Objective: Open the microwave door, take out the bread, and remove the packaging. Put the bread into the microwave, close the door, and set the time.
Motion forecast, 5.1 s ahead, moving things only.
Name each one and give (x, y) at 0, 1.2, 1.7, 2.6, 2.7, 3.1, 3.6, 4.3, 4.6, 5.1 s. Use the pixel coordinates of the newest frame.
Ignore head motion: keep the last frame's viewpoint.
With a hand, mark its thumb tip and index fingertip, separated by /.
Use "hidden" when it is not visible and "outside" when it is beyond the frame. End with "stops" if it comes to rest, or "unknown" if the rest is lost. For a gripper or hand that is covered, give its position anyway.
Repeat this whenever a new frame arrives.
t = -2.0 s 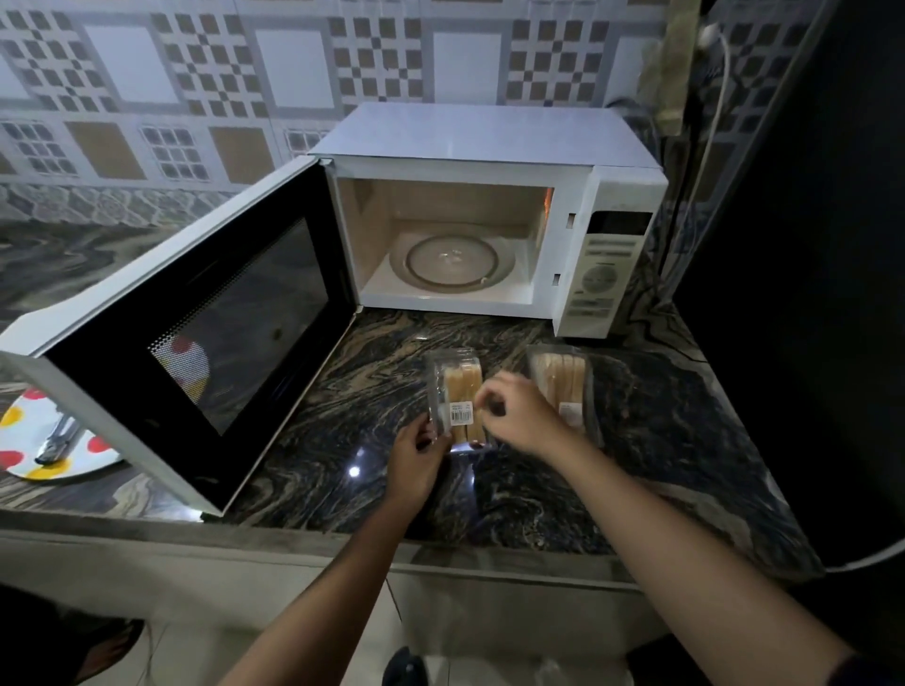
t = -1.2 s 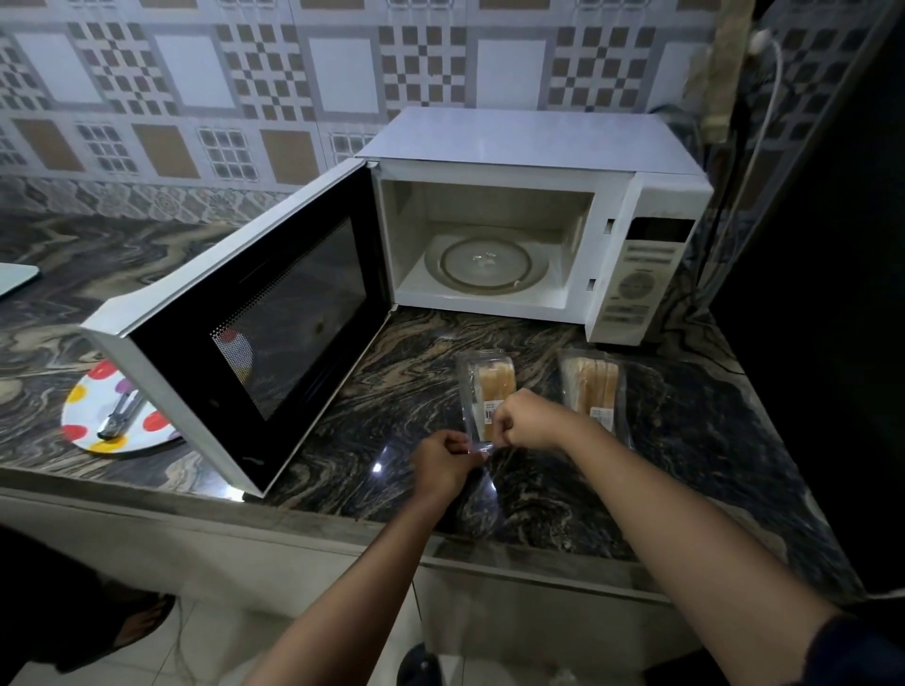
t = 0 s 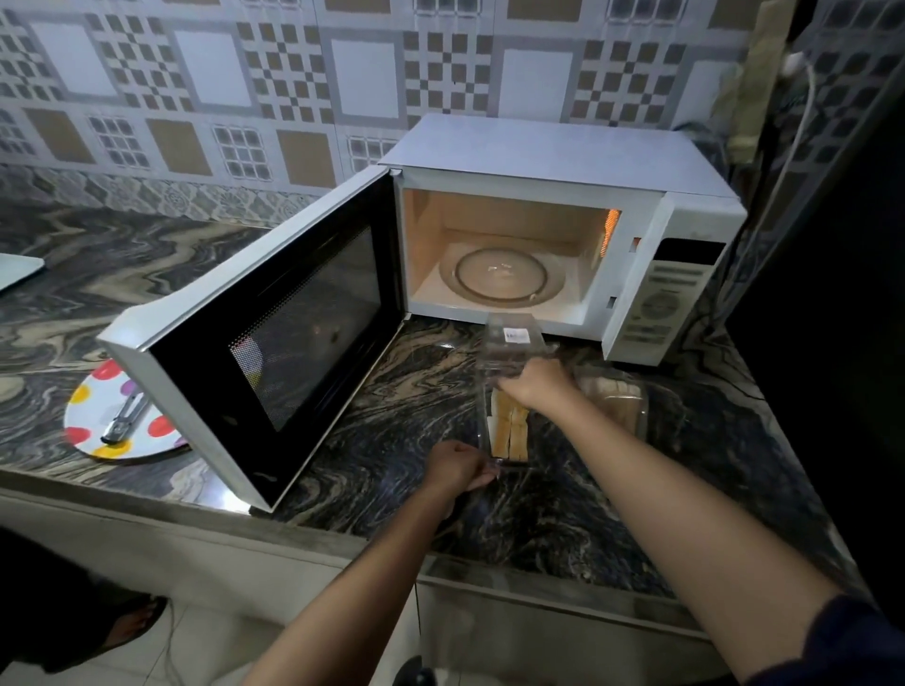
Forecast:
triangular bread sandwich: (511, 420) (606, 390) (584, 330) (529, 259) (527, 259) (526, 260) (524, 257) (534, 260) stops
left hand: (485, 461)/(491, 463) (474, 456)/(480, 445) (456, 414)/(456, 403) (476, 342)/(465, 323) (476, 341)/(465, 322) (473, 362)/(461, 349) (475, 351)/(465, 329) (458, 443)/(441, 418) (492, 514)/(485, 523) (607, 479)/(586, 470)
right hand: (493, 376)/(522, 380) (601, 355)/(628, 367) (580, 297)/(615, 293) (521, 227)/(539, 230) (519, 231)/(535, 235) (515, 257)/(532, 244) (520, 254)/(530, 240) (602, 367)/(600, 360) (621, 452)/(616, 452) (620, 470)/(613, 473)

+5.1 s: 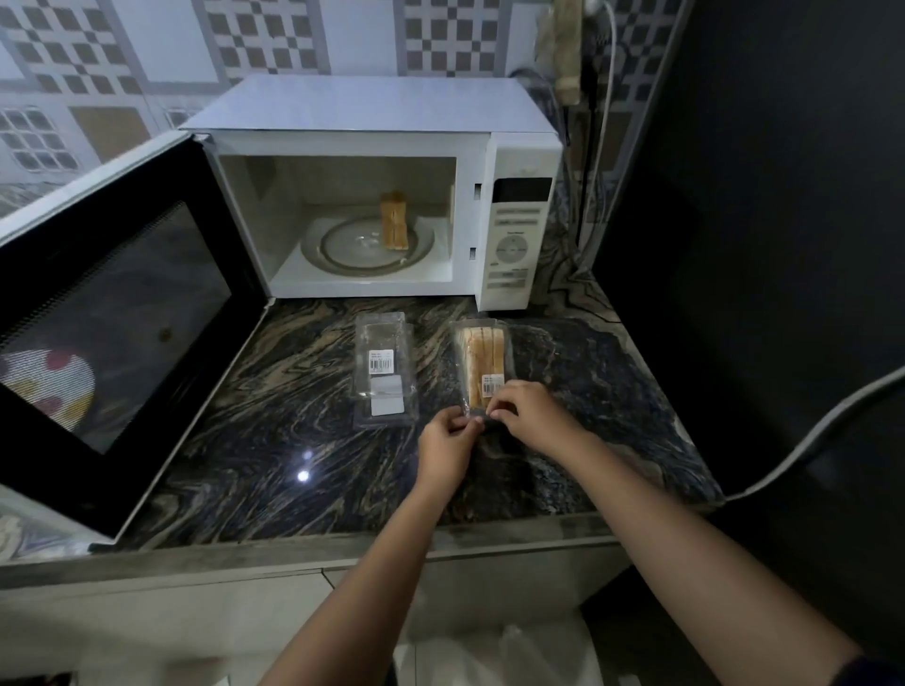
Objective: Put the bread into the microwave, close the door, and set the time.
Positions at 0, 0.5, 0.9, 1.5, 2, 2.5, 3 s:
triangular bread sandwich: (484, 368) (484, 368) (484, 368) (482, 370) (486, 364) (531, 383) (618, 407)
clear plastic sandwich container: (486, 372) (484, 370) (483, 359) (487, 356) (488, 348) (487, 346) (496, 361)
right hand: (494, 411)/(489, 416) (489, 403)/(485, 407) (484, 332)/(479, 331) (459, 326)/(491, 306) (466, 348)/(479, 346) (515, 370)/(542, 360) (609, 392)/(645, 382)

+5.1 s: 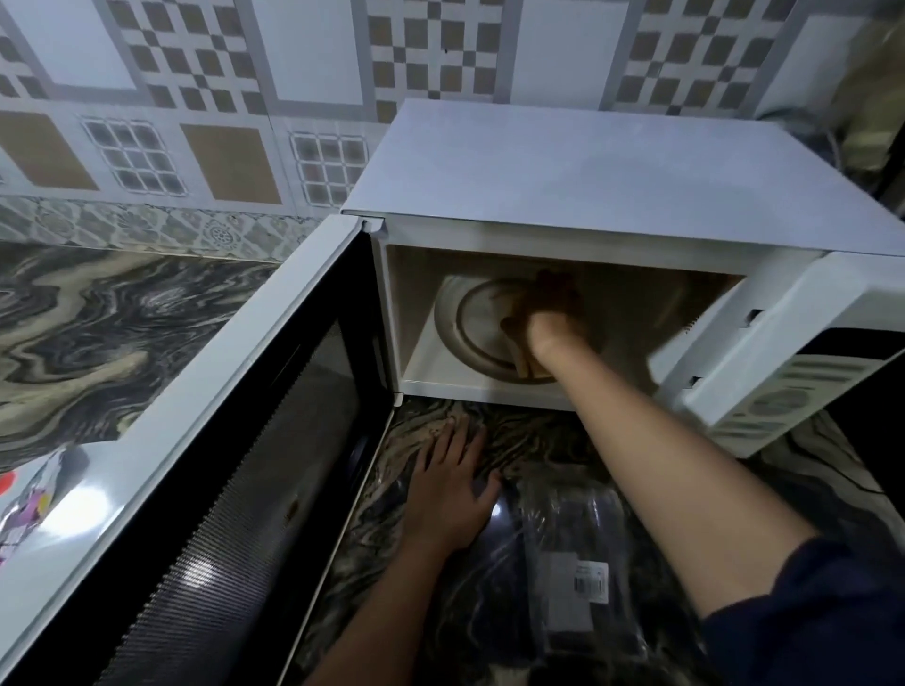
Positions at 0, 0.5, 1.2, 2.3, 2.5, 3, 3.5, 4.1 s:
triangular bread sandwich: (526, 337) (519, 320) (518, 310) (526, 311) stops
clear plastic sandwich container: (577, 566) (577, 566) (577, 566) (576, 584) (580, 590) (581, 602) stops
left hand: (497, 467)/(482, 415) (497, 468)/(481, 416) (497, 470)/(483, 418) (547, 641)/(551, 665) (547, 654)/(555, 678) (547, 644)/(531, 631) (796, 629)/(693, 619) (727, 664)/(730, 669)
right hand: (504, 313)/(540, 277) (514, 286)/(534, 262) (514, 296)/(518, 278) (624, 636)/(639, 661) (628, 681)/outside (640, 643)/(641, 665) (867, 610)/(859, 618) (789, 654)/(791, 663)

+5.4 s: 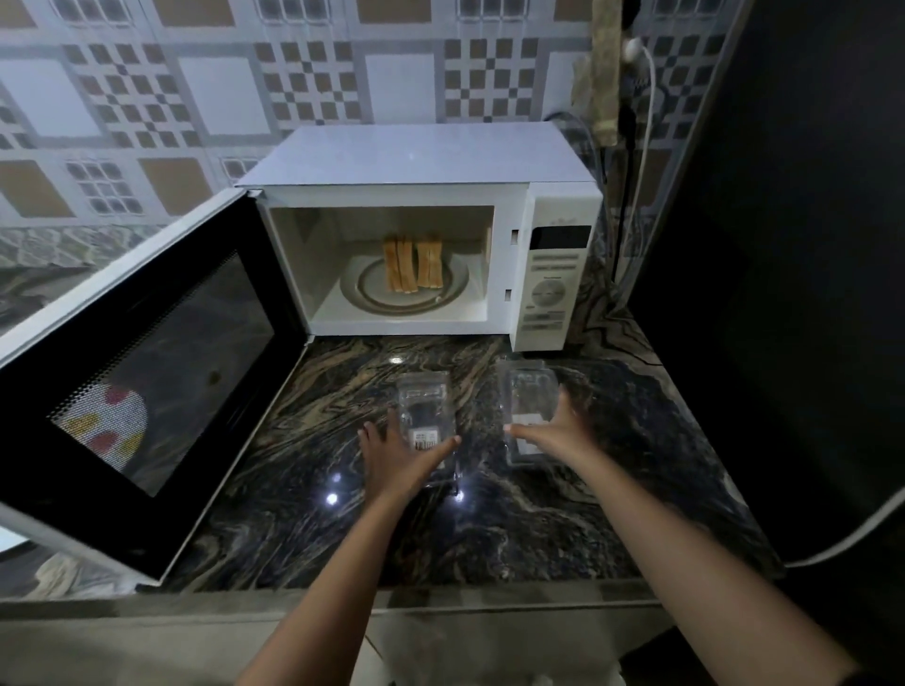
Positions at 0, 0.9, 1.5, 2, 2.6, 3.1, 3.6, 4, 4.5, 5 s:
clear plastic sandwich container: (427, 421) (394, 409) (381, 140) (389, 130) (396, 127) stops
clear plastic sandwich container: (530, 412) (490, 379) (492, 133) (477, 132) (475, 126) stops
white microwave door with dark window: (144, 378) (144, 378) (144, 378) (144, 378) (144, 378) (144, 378) (144, 378) (144, 378) (206, 384) (332, 341)
left hand: (460, 437)/(391, 404) (429, 433)/(393, 388) (404, 153)/(353, 114) (401, 139)/(361, 115) (400, 136)/(388, 138) (380, 137)/(359, 141) (235, 194)/(221, 169) outside outside/(35, 463) (357, 409)/(379, 420)
right hand: (500, 426)/(561, 384) (486, 421)/(512, 351) (480, 164)/(521, 100) (466, 149)/(497, 132) (467, 141)/(494, 136) (485, 133)/(516, 130) (387, 217)/(409, 215) (26, 318)/(56, 301) outside (342, 369)/(347, 323)

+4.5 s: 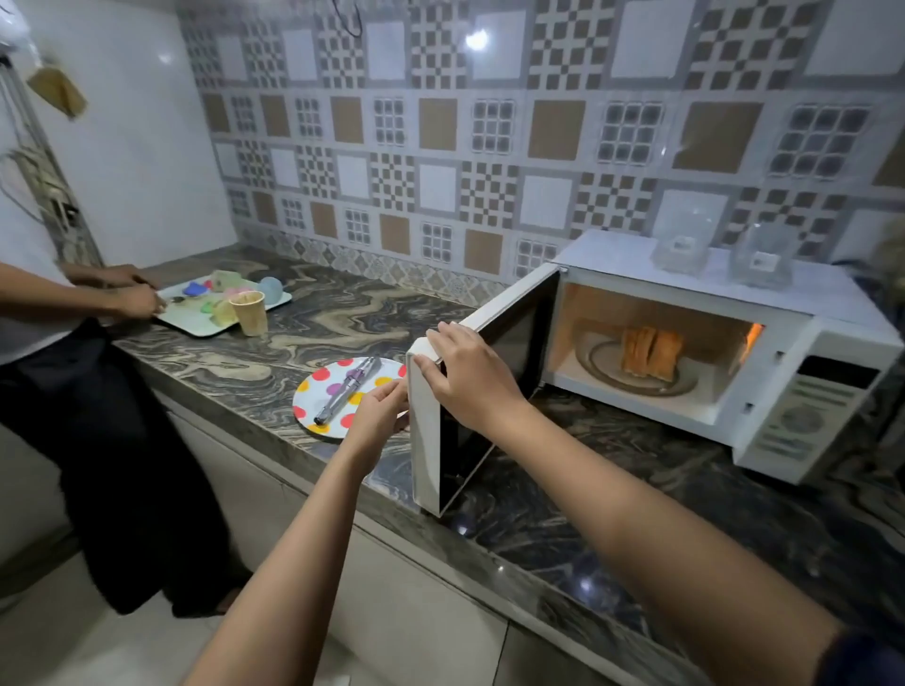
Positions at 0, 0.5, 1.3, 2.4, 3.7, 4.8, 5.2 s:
white microwave door with dark window: (484, 385) (596, 389) (645, 350) (641, 347) stops
left hand: (414, 380)/(430, 387) (626, 436)/(643, 450) (772, 382)/(757, 412) (759, 397)/(745, 414) (753, 401)/(736, 416) (752, 401)/(739, 414) (702, 462)/(689, 448)
right hand: (419, 350)/(431, 332) (642, 400)/(647, 372) (779, 361)/(851, 306) (786, 341)/(832, 325) (783, 437)/(828, 422) (802, 416)/(833, 425) (790, 484)/(809, 475)

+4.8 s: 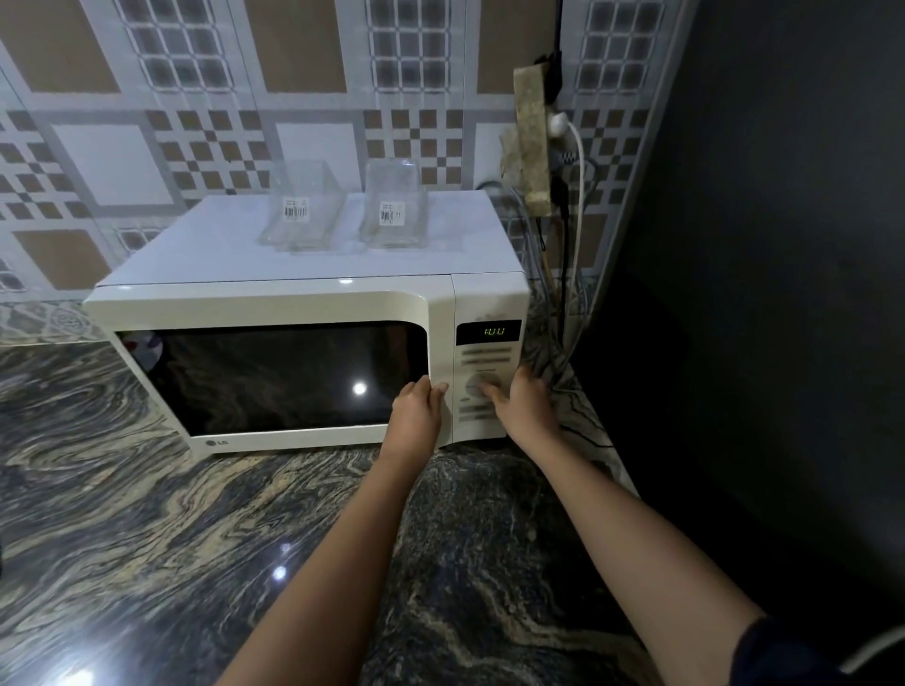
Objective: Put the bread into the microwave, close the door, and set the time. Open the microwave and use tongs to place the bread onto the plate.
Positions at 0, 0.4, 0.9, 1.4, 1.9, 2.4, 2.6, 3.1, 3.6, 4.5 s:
left hand: (438, 382)/(433, 397) (416, 469)/(406, 450) (421, 508)/(404, 469) (422, 507)/(405, 469) (422, 507)/(405, 469) (421, 506)/(404, 469) (421, 509)/(405, 471) (427, 510)/(410, 481) (426, 374)/(418, 384) (434, 352)/(440, 372)
right hand: (484, 381)/(513, 373) (495, 453)/(510, 428) (494, 496)/(511, 458) (495, 494)/(512, 458) (494, 493)/(512, 457) (494, 495)/(511, 457) (494, 495)/(511, 458) (505, 508)/(502, 487) (512, 354)/(501, 347) (486, 363)/(511, 329)

